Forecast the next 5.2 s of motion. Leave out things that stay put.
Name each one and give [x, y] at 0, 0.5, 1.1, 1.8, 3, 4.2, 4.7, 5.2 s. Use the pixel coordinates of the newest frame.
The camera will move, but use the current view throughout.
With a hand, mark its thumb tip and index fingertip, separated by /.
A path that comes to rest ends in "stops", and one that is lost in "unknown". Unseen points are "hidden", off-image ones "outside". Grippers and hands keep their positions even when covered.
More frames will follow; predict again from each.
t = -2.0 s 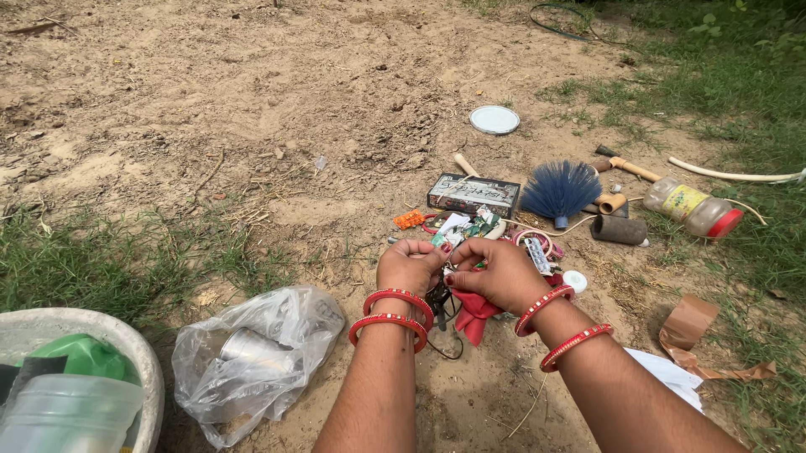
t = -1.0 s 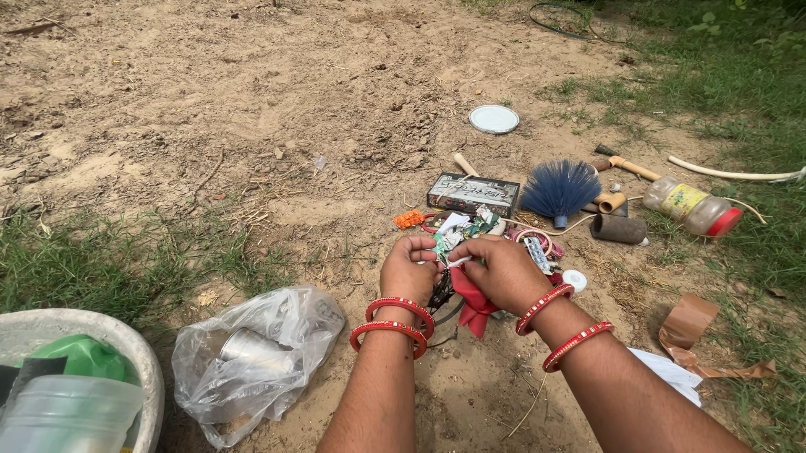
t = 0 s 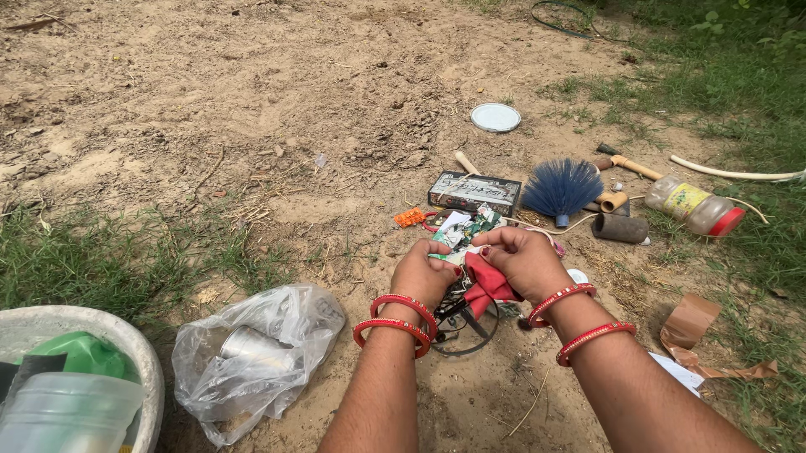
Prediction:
red cloth scrap: [486, 284] [495, 289] [508, 306] [492, 375] stops
tangled bunch of earphones with gray neckband: [455, 308] [456, 294] [441, 297] [446, 306] [447, 309] [454, 296] [456, 306] [454, 298]
left hand: [454, 276]/[448, 254] [455, 264]/[459, 251] [423, 258]/[438, 249] [447, 264]/[455, 252] [441, 269]/[432, 255] [448, 267]/[447, 266] [446, 266]/[445, 268] [431, 275]/[426, 270]
right hand: [487, 251]/[475, 246] [490, 259]/[480, 254] [486, 284]/[500, 286] [461, 284]/[458, 250] [460, 283]/[462, 271] [485, 252]/[481, 253] [490, 246]/[483, 250] [500, 235]/[496, 238]

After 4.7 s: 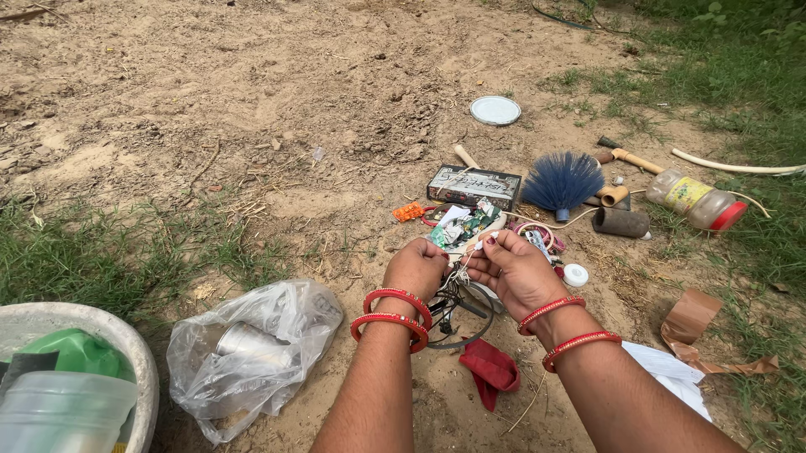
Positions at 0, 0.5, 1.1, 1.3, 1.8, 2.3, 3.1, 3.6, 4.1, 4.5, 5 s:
tangled bunch of earphones with gray neckband: [453, 299] [451, 291] [444, 299] [443, 293] [456, 286] [460, 307] [437, 290] [444, 286] [446, 279] [446, 287] [435, 275]
left hand: [443, 259]/[441, 261] [428, 268]/[423, 263] [424, 246]/[432, 246] [416, 247]/[421, 249] [413, 275]/[418, 264] [461, 266]/[451, 271] [427, 260]/[428, 242] [455, 287]/[428, 250] [441, 278]/[424, 257] [451, 264]/[445, 253] [407, 273]/[379, 252]
right hand: [488, 239]/[481, 243] [497, 228]/[493, 231] [454, 290]/[440, 269] [468, 285]/[459, 272] [485, 274]/[476, 266] [468, 274]/[461, 262] [479, 288]/[484, 291] [475, 237]/[467, 246] [489, 216]/[479, 227] [469, 259]/[491, 253] [468, 255]/[464, 251]

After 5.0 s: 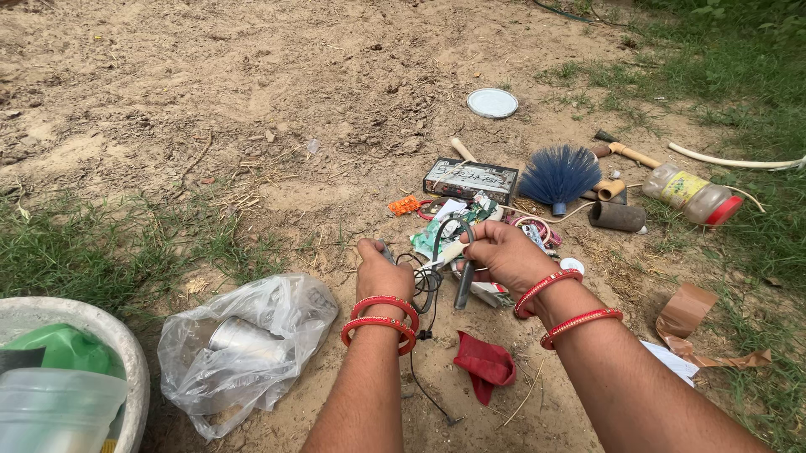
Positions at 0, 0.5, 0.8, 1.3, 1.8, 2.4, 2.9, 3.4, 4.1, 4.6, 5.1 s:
tangled bunch of earphones with gray neckband: [432, 269] [443, 277] [459, 279] [481, 262] [466, 219] [462, 213] [453, 214] [449, 212] [458, 227] stops
left hand: [404, 267]/[376, 246] [406, 276]/[396, 266] [433, 282]/[442, 259] [470, 267]/[469, 261] [450, 170]/[448, 166] [443, 180]/[426, 168] [432, 211]/[420, 177] [424, 172]/[414, 157] [436, 200]/[432, 188] [434, 192]/[426, 181] [451, 201]/[432, 175]
right hand: [465, 250]/[461, 245] [479, 220]/[469, 215] [464, 231]/[456, 224] [473, 216]/[461, 196] [477, 190]/[479, 186] [474, 171]/[470, 177] [495, 148]/[491, 153] [486, 211]/[489, 219] [466, 183]/[466, 190] [468, 187]/[461, 189] [465, 193]/[466, 195]

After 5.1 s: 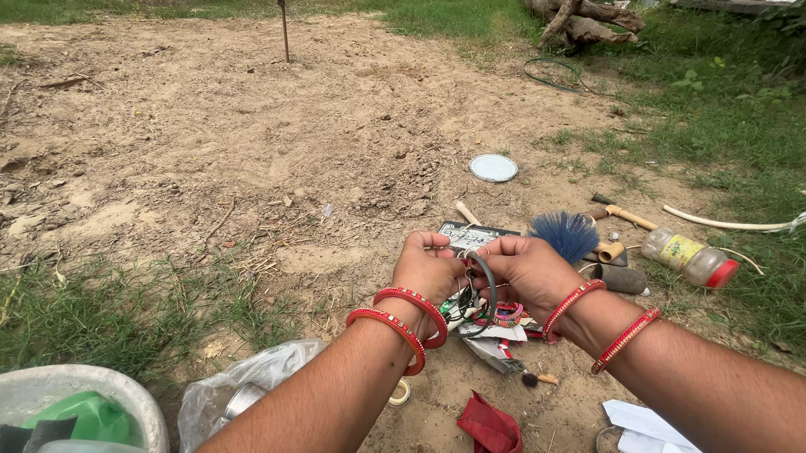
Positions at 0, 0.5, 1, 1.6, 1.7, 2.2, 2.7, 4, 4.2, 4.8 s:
tangled bunch of earphones with gray neckband: [469, 292] [459, 298] [446, 295] [458, 300] [458, 305] [461, 308] [457, 313] [455, 299] [457, 305] [463, 313]
left hand: [463, 267]/[444, 241] [444, 263]/[430, 241] [441, 256]/[430, 232] [451, 278]/[448, 260] [440, 287]/[439, 268] [449, 264]/[448, 266] [456, 275]/[448, 277] [435, 294]/[427, 268] [458, 297]/[449, 273] [463, 274]/[456, 273]
right hand: [476, 259]/[478, 261] [471, 260]/[474, 260] [472, 255]/[478, 258] [475, 277]/[468, 263] [475, 268]/[469, 261] [472, 282]/[474, 280] [473, 278]/[478, 276] [470, 281]/[474, 279] [480, 276]/[485, 275] [480, 278]/[484, 273]

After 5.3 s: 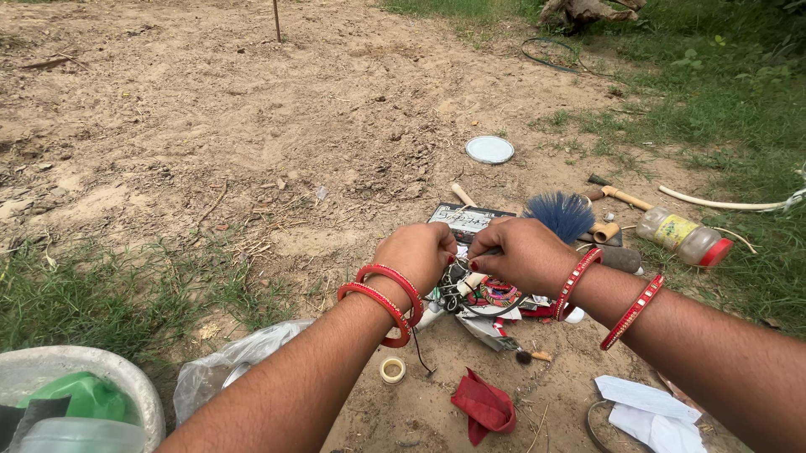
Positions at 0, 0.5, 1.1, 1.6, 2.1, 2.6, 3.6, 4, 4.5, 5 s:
tangled bunch of earphones with gray neckband: [455, 287] [450, 296] [456, 303] [455, 301] [451, 301] [447, 286] [465, 289] [463, 288] [470, 278] [471, 278]
left hand: [443, 253]/[447, 254] [451, 254]/[451, 246] [464, 266]/[456, 264] [459, 248]/[456, 253] [465, 258]/[460, 251] [434, 257]/[440, 245] [459, 276]/[450, 245] [460, 262]/[457, 259] [453, 270]/[455, 260] [480, 268]/[456, 263]
right hand: [477, 268]/[476, 261] [477, 267]/[473, 255] [478, 260]/[476, 254] [474, 268]/[476, 259] [472, 251]/[474, 247] [479, 236]/[475, 239] [465, 253]/[478, 258] [467, 251]/[479, 253] [486, 212]/[496, 218] [497, 209]/[503, 214]

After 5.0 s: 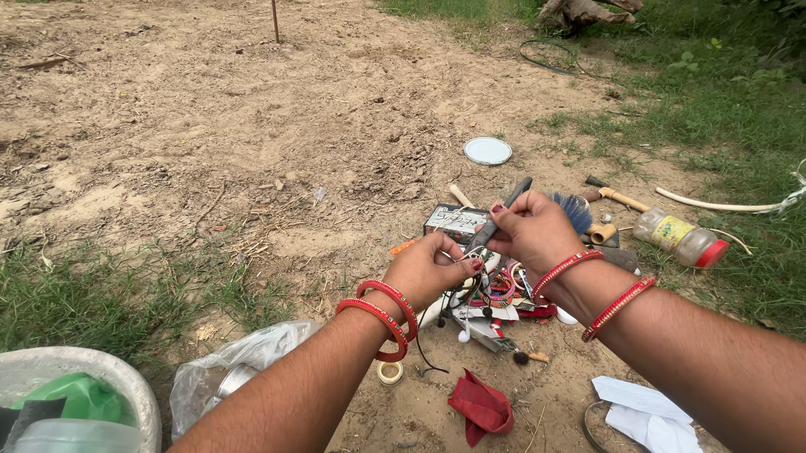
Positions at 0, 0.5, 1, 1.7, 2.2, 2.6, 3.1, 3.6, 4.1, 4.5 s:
tangled bunch of earphones with gray neckband: [471, 279] [454, 253] [449, 263] [451, 269] [446, 268] [440, 287] [457, 295] [452, 298] [430, 304] [450, 303]
left hand: [480, 269]/[456, 264] [449, 264]/[441, 252] [437, 262]/[435, 252] [445, 259]/[430, 248] [441, 250]/[428, 236] [446, 257]/[442, 252] [463, 255]/[462, 256] [456, 264]/[460, 250] [454, 275]/[453, 276] [458, 267]/[461, 266]
right hand: [497, 211]/[503, 216] [477, 215]/[477, 221] [470, 256]/[477, 237] [465, 253]/[469, 235] [469, 263]/[466, 250] [483, 260]/[468, 260] [490, 262]/[480, 247] [490, 252]/[475, 236] [486, 241]/[489, 226] [498, 258]/[508, 231]

